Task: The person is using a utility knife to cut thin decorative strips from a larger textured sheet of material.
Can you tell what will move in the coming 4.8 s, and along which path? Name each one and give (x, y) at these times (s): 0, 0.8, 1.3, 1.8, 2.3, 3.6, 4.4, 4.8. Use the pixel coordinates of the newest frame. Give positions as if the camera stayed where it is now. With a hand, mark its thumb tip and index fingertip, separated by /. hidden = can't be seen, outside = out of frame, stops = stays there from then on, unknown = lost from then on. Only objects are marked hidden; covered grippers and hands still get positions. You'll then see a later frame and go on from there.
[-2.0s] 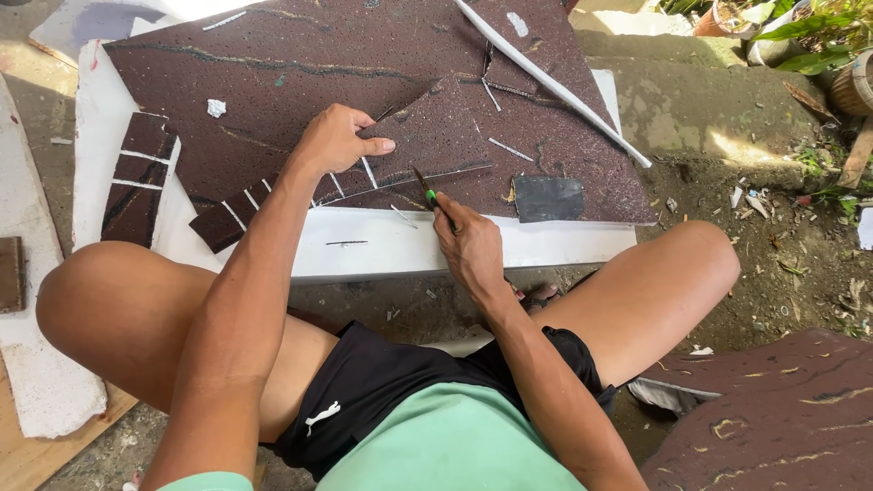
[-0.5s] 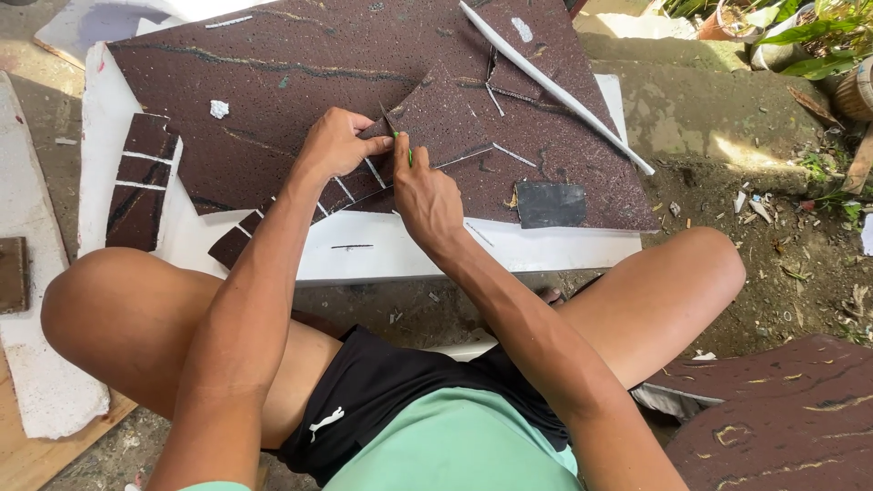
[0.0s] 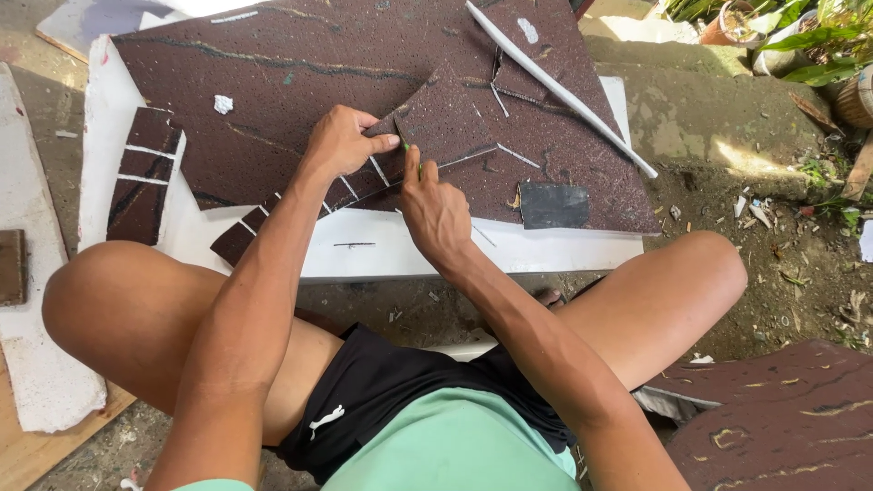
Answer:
green utility knife: (405, 145) (418, 166) (432, 191) (472, 198) (506, 137) (458, 133) (440, 136) (442, 155)
long curved brown strip with white grooves: (366, 176) (368, 175) (369, 173) (366, 174) (349, 179) stops
left hand: (390, 138)/(384, 130) (387, 140)/(380, 131) (387, 141)/(379, 131) (392, 146)/(385, 123) (408, 158)/(396, 142) (413, 149)/(397, 122) stops
right hand: (424, 189)/(416, 150) (436, 211)/(427, 172) (452, 235)/(442, 196) (478, 230)/(478, 202) (473, 143)/(487, 151) (464, 154)/(457, 144) (451, 153)/(444, 140) (455, 172)/(447, 158)

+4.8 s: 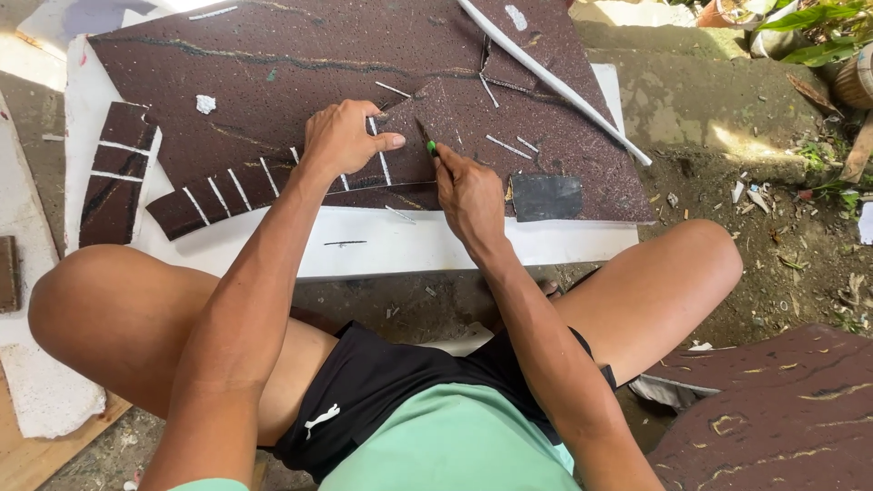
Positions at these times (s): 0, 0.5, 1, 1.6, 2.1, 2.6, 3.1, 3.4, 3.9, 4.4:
green utility knife: (431, 146) (440, 187) (444, 209) (398, 104) (399, 124) (394, 116) (399, 129) (403, 137) (407, 141) (415, 154)
left hand: (395, 138)/(380, 122) (395, 133)/(379, 121) (394, 135)/(379, 120) (373, 117)/(359, 100) (371, 114)/(359, 98) (375, 116)/(358, 96) (372, 117)/(358, 98) (372, 116)/(358, 97) (379, 113)/(356, 89) (370, 115)/(353, 96)
right hand: (444, 164)/(437, 150) (450, 206)/(444, 193) (454, 229)/(446, 213) (420, 150)/(403, 104) (410, 152)/(396, 111) (404, 143)/(395, 103) (419, 172)/(409, 133) (423, 182)/(413, 142) (426, 180)/(417, 142) (433, 204)/(424, 162)

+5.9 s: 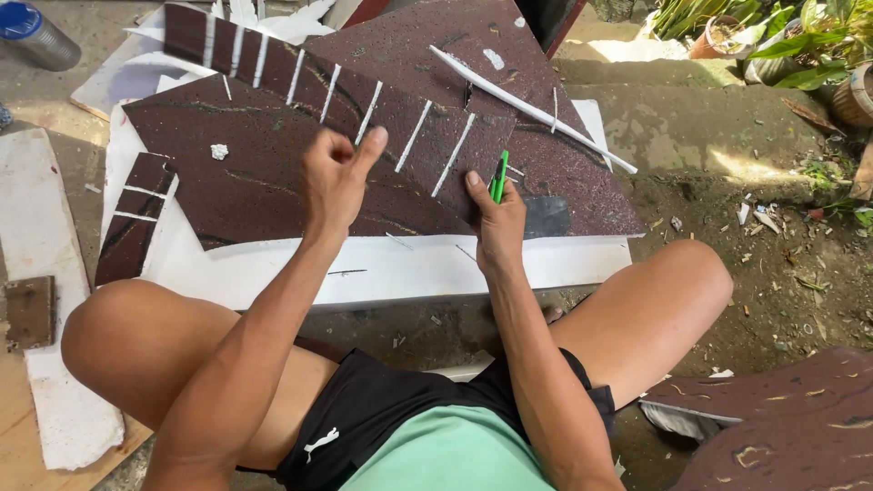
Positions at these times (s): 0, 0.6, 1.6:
green utility knife: (499, 179) (418, 188) (405, 191)
long curved brown strip with white grooves: (352, 106) (265, 134) (260, 134)
right hand: (470, 169)/(482, 188) (424, 205)/(420, 190) (411, 207)/(409, 195)

